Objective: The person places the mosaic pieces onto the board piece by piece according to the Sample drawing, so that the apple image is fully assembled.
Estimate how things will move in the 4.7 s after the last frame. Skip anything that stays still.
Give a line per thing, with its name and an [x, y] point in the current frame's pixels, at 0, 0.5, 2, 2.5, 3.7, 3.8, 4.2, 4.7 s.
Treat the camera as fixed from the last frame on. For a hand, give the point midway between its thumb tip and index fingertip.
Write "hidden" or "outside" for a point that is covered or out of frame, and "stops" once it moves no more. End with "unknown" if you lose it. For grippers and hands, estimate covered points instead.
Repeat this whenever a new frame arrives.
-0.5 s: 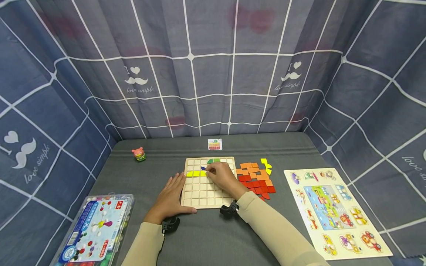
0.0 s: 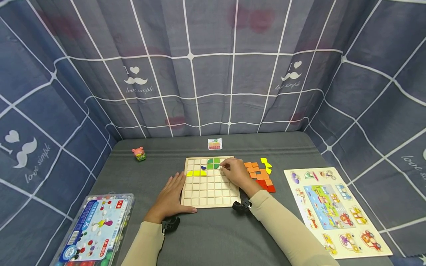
yellow square tile: [268, 166] [268, 166] [266, 164] [266, 164] [244, 163] [242, 164] [234, 166] [222, 168]
right hand: [219, 169] [240, 159] [266, 166] [266, 165] [244, 164] [242, 165] [233, 168] [221, 171]

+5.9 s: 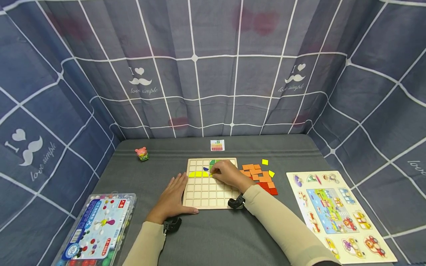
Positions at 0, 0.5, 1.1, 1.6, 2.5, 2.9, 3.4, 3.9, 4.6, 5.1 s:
yellow square tile: [265, 162] [265, 162] [265, 162] [265, 162] [265, 162] [265, 163] [265, 162] [265, 162] [264, 162] [255, 161]
right hand: [209, 176] [208, 176] [214, 173] [234, 166] [262, 164] [265, 164] [265, 165] [265, 164] [265, 164] [257, 164]

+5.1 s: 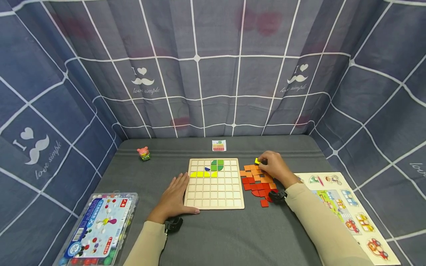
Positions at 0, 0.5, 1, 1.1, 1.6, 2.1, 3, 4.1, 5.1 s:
yellow square tile: [257, 161] [246, 163] [231, 170] [229, 172] [220, 174] stops
right hand: [259, 164] [247, 166] [232, 172] [229, 174] [221, 176] [220, 176] [259, 166] [262, 169] [271, 175]

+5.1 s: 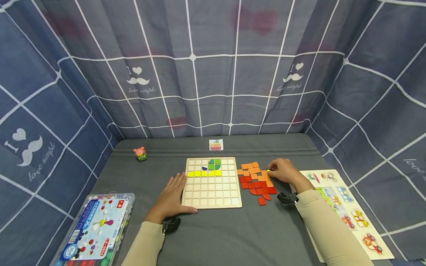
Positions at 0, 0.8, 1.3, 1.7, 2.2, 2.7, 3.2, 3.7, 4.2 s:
yellow quarter-circle tile: [269, 171] [270, 172] [269, 172] [266, 167] [250, 167] [237, 169] [230, 171] [225, 173] [225, 172]
right hand: [268, 173] [270, 174] [268, 174] [265, 168] [248, 168] [235, 169] [229, 172] [224, 173] [223, 172]

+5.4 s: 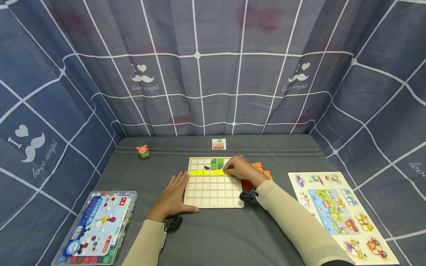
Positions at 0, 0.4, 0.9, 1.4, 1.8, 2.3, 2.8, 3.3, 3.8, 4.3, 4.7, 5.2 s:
orange square tile: [258, 165] [258, 165] [258, 165] [258, 165] [258, 165] [258, 165] [258, 166] [258, 166] [256, 162] [230, 167] [204, 178] [192, 180]
right hand: [222, 173] [223, 172] [224, 170] [236, 160] [254, 160] [258, 165] [257, 166] [257, 166] [254, 162] [228, 169] [202, 182] [190, 183]

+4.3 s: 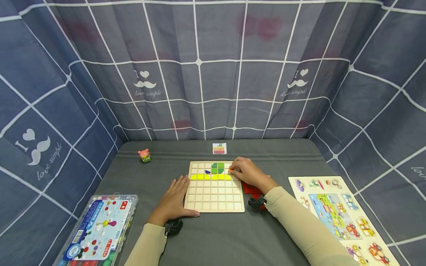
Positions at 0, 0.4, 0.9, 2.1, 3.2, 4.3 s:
orange square tile: [230, 171] [205, 182] [192, 183] stops
orange square tile: [247, 171] [247, 171] [247, 171] [247, 171] [246, 171] [201, 184]
right hand: [229, 172] [203, 185] [191, 187] [244, 171] [244, 171] [198, 187]

